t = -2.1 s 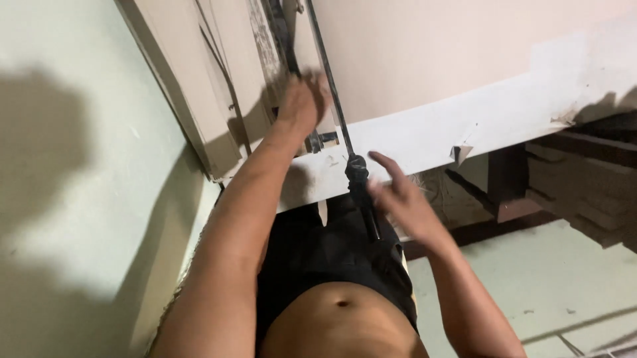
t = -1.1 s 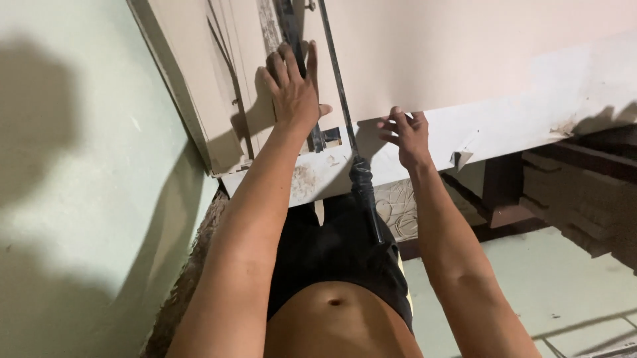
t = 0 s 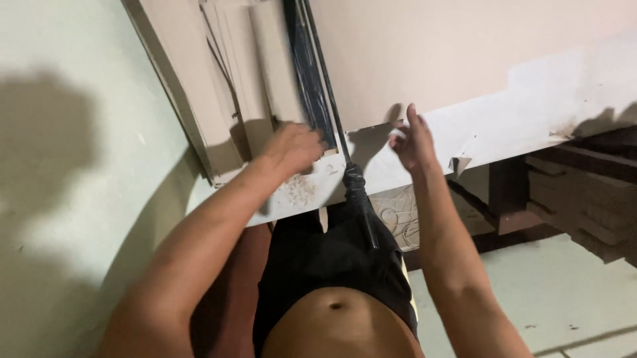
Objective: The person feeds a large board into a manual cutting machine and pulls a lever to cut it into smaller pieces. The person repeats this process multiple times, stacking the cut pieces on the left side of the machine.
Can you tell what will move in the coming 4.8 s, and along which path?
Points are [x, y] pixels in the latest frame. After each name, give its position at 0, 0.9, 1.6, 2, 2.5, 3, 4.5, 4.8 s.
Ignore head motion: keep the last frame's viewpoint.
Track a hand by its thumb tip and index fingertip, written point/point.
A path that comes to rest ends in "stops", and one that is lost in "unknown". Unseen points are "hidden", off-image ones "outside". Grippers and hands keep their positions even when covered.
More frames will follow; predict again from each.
cutter lever with black taped handle: [352, 173] [343, 172] [353, 172] [353, 172] [338, 162] [341, 158] [340, 159] [351, 171]
beige cardboard sheet: [413, 60] [401, 62] [406, 58] [389, 60] [383, 60] stops
black metal clamp bar: [297, 55] [286, 55] [289, 63] [286, 57] [282, 51] [282, 49] [284, 53] [285, 56]
beige cardboard strip: [279, 65] [251, 67] hidden hidden hidden hidden hidden hidden
beige cardboard strip: hidden hidden [265, 63] [245, 56] [245, 56] [245, 56] hidden hidden
left hand: [306, 142]/[308, 155] [315, 125]/[303, 62] [300, 150]/[298, 157] [321, 126]/[303, 62] [310, 125]/[301, 64] [309, 124]/[300, 63] [308, 125]/[300, 65] [308, 90]/[289, 71]
right hand: [410, 108]/[410, 118] [334, 190]/[353, 157] [406, 114]/[407, 121] [378, 124]/[375, 134] [334, 181]/[347, 158] [334, 178]/[348, 155] [346, 189]/[349, 154] [359, 202]/[373, 162]

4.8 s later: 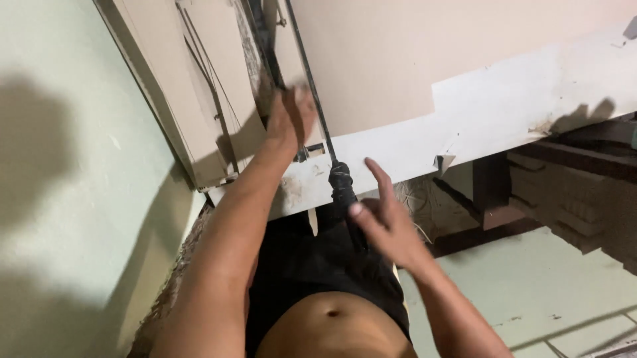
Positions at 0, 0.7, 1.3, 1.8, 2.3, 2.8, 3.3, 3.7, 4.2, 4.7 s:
cutter lever with black taped handle: [338, 171] [338, 171] [330, 158] [340, 172] [340, 172] [340, 172] [340, 172] [335, 172] [342, 172] [342, 172]
beige cardboard sheet: [368, 62] [351, 62] [358, 58] [356, 58] [360, 49] [370, 77] [339, 64] [346, 62] [346, 62] [356, 65]
black metal clamp bar: [270, 55] [271, 56] [270, 47] [258, 62] [273, 64] [272, 61] [270, 55] [268, 46] [271, 58] [275, 66]
beige cardboard strip: hidden hidden [299, 63] [279, 61] [228, 58] [228, 58] [228, 58] [228, 58] [228, 58] hidden
left hand: [295, 89]/[275, 69] [306, 122]/[288, 66] [299, 122]/[286, 61] [307, 141]/[299, 150] [279, 120]/[289, 108] [288, 109]/[289, 92] [300, 115]/[282, 50] [284, 113]/[281, 49] [292, 111]/[315, 94] [263, 139]/[275, 131]
right hand: [348, 203]/[361, 161] [362, 121]/[362, 130] [329, 182]/[338, 153] [369, 127]/[377, 126] [371, 106]/[371, 117] [376, 152]/[379, 163] [340, 126]/[338, 143] [317, 196]/[341, 157] [355, 166]/[363, 146] [399, 115]/[404, 97]

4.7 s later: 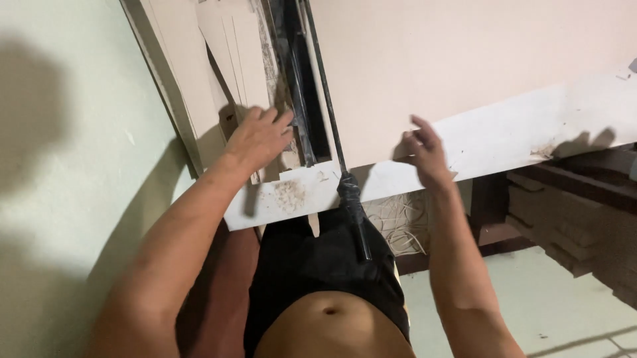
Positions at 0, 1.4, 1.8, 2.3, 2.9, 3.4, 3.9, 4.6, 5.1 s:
cutter lever with black taped handle: [347, 182] [347, 182] [347, 182] [347, 182] [336, 168] [349, 183] stops
beige cardboard sheet: [368, 80] [351, 71] [356, 75] [334, 76] [339, 73] [339, 73] [333, 54] [333, 75] [321, 72]
black metal clamp bar: [290, 75] [288, 70] [289, 77] [287, 58] [286, 54] [287, 53] [279, 55] [282, 76] [285, 55]
beige cardboard strip: hidden [311, 71] [231, 77] [220, 65] stops
beige cardboard strip: hidden hidden hidden hidden hidden [313, 59] [288, 88] [248, 71] [248, 71]
left hand: [273, 144]/[285, 137] [317, 134]/[322, 116] [272, 146]/[288, 140] [319, 125]/[300, 59] [312, 122]/[301, 61] [307, 115]/[322, 82] [289, 168]/[293, 168] [276, 151]/[287, 142] [306, 122]/[296, 66]
right hand: [407, 131]/[413, 113] [365, 159]/[372, 147] [385, 130]/[390, 109] [366, 130]/[366, 110] [330, 186]/[343, 160] [336, 202]/[355, 169] [345, 135]/[363, 120] [350, 140]/[361, 120] [343, 127]/[347, 108]

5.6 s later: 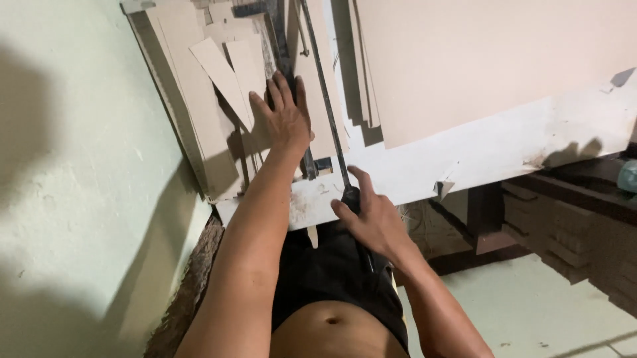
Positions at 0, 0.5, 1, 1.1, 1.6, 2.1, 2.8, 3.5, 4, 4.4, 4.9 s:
cutter lever with black taped handle: [350, 194] [339, 185] [351, 194] [351, 194] [351, 194] [351, 194] [351, 194] [345, 192] [350, 198] stops
beige cardboard sheet: [318, 85] [318, 85] [338, 68] [336, 69] [313, 87] [313, 88] [313, 98] [313, 98] [302, 104] [305, 88] [333, 2]
black metal clamp bar: [285, 68] [288, 72] [277, 77] [291, 83] [292, 86] [292, 80] [292, 81] [290, 78] [281, 84] [286, 93] [294, 81]
beige cardboard strip: hidden [308, 84] [295, 93] [265, 100] [258, 107] stops
left hand: [310, 134]/[297, 80] [309, 133]/[298, 78] [311, 167]/[307, 167] [295, 174]/[291, 179] [298, 152]/[296, 150] [306, 131]/[304, 100] [324, 124]/[300, 84] [307, 140]/[303, 85] [331, 178]/[329, 172] [306, 186]/[310, 187] [305, 132]/[301, 113]
right hand: [331, 209]/[349, 169] [333, 201]/[343, 176] [340, 140]/[360, 133] [339, 145]/[361, 129] [332, 144]/[336, 146] [322, 138]/[328, 137] [352, 135]/[348, 132] [334, 220]/[358, 182] [347, 247]/[354, 195] [348, 260]/[353, 202] [362, 236]/[361, 189]

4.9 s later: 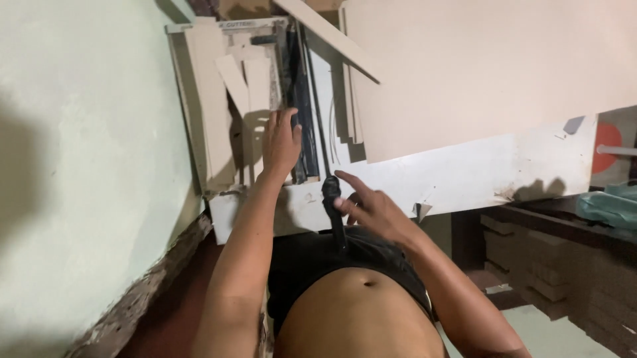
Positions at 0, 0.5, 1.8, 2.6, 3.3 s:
beige cardboard sheet: [328, 35] [326, 25] outside [291, 38] [319, 118]
left hand: [297, 127]/[295, 112] [293, 176]/[284, 166] [285, 201]/[279, 191] [288, 120]/[279, 110] [326, 128]/[316, 101]
right hand: [335, 202]/[338, 169] [349, 77]/[369, 52] [315, 43]/[307, 14] [323, 107]/[324, 64] [323, 162]/[314, 149]

